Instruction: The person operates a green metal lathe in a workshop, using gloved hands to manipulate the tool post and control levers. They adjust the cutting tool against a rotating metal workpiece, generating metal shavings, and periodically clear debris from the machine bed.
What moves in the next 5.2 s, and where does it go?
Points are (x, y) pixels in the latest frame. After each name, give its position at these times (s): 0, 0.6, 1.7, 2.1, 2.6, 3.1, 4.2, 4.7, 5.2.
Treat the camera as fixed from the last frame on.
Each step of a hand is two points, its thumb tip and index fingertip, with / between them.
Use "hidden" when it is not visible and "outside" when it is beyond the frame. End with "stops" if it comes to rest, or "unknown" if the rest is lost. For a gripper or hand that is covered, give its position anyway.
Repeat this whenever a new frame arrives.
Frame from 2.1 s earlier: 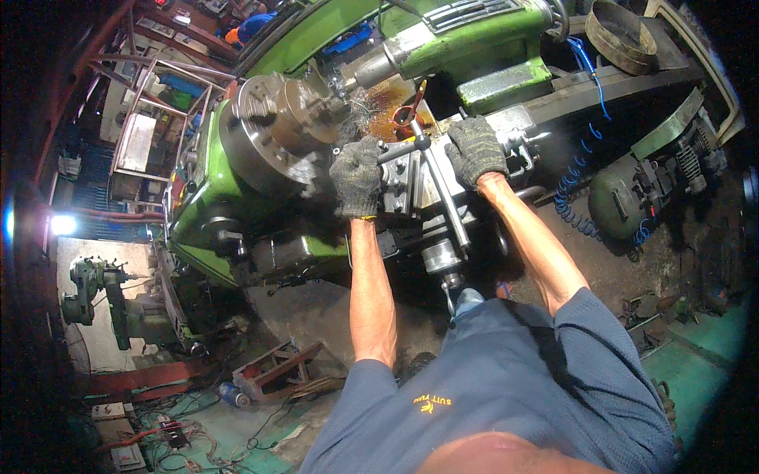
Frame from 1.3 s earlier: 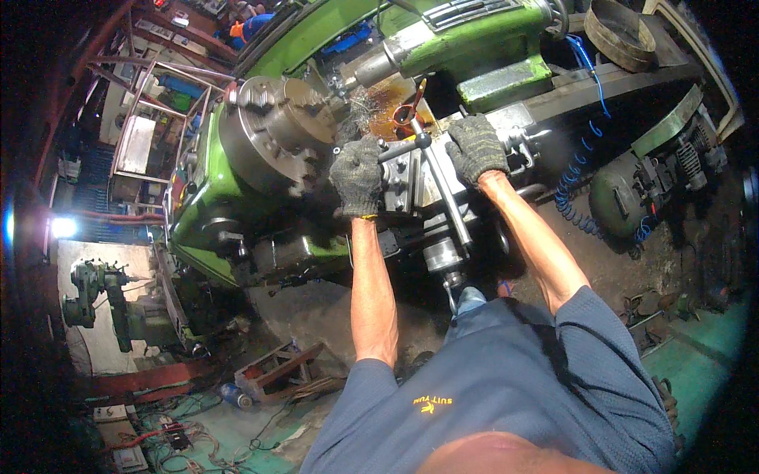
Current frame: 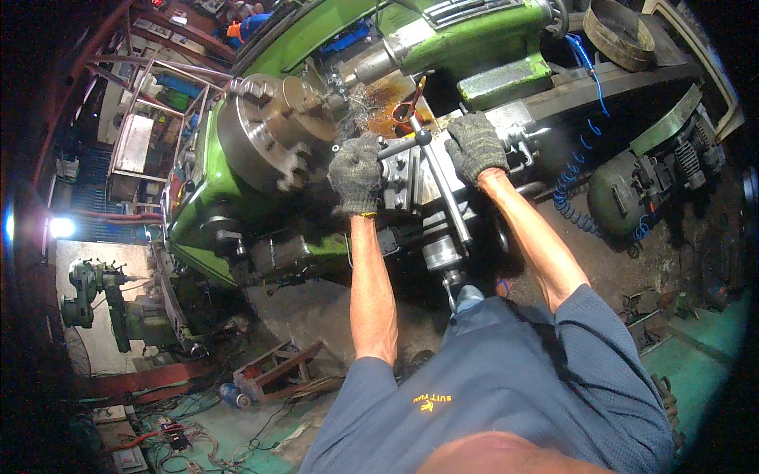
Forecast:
metal tailstock handwheel: (555, 13) (555, 13) (555, 13) (555, 13) (555, 13) (555, 13) (555, 13) outside outside
left hand: (369, 136)/(374, 145) (369, 137)/(373, 145) (368, 136)/(374, 144) (371, 137)/(372, 142) (382, 133)/(382, 148) (389, 132)/(387, 147) (408, 140)/(390, 128) (456, 129)/(443, 148) (458, 156)/(450, 167)
right hand: (451, 143)/(455, 127) (451, 143)/(455, 128) (451, 143)/(455, 126) (452, 143)/(455, 128) (455, 141)/(455, 127) (460, 140)/(464, 127) (543, 41)/(547, 26) outside (568, 0)/(578, 1)

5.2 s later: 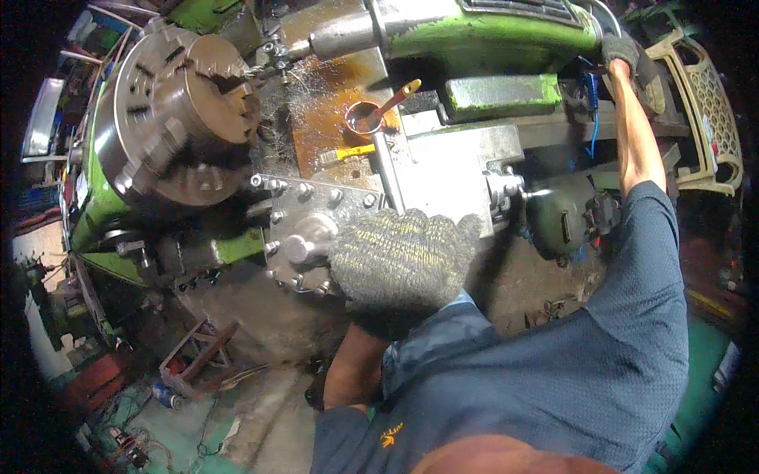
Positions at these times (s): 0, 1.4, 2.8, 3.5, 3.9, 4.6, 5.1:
blue air blow gun: (592, 90) (592, 90) (574, 90) (623, 94) (485, 47) (363, 38) (361, 35)
metal tailstock handwheel: (602, 28) (609, 41) (620, 43) stops
left hand: (455, 250)/(438, 257) (453, 269)/(438, 279) (416, 199)/(402, 219) (420, 177)/(402, 204) (403, 173)/(390, 200) (410, 167)/(391, 197) (415, 167)/(398, 201)
right hand: (607, 33)/(615, 37) (614, 39)/(616, 41) (569, 75)/(569, 66) (604, 92)/(598, 77) (482, 79)/(475, 50) (387, 68)/(352, 32) (381, 63)/(374, 37)

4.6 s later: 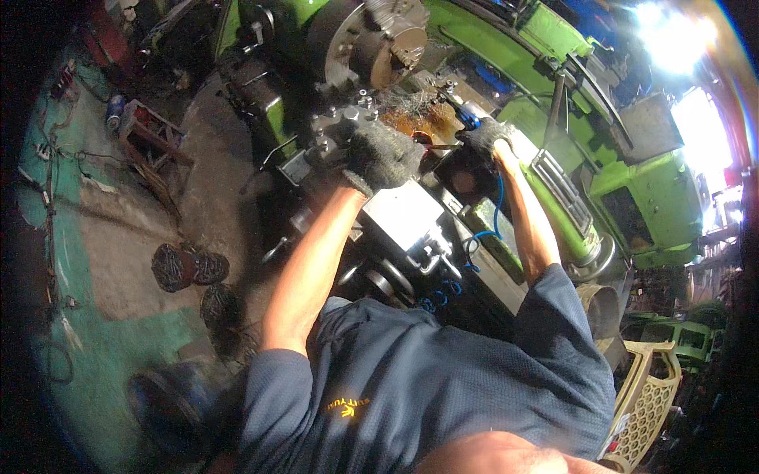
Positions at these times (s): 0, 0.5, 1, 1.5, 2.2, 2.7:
blue air blow gun: (467, 116) (468, 114) (453, 106) (465, 112) (438, 97) (444, 96)
left hand: (422, 152)/(400, 156) (424, 151)/(401, 157) (407, 155)/(394, 162) (410, 156)/(398, 159) (396, 163)/(390, 162) (395, 159)/(389, 160)
right hand: (459, 137)/(467, 110) (459, 131)/(472, 123) (440, 121)/(455, 118) (447, 128)/(457, 115) (423, 109)/(424, 107) (427, 107)/(432, 113)

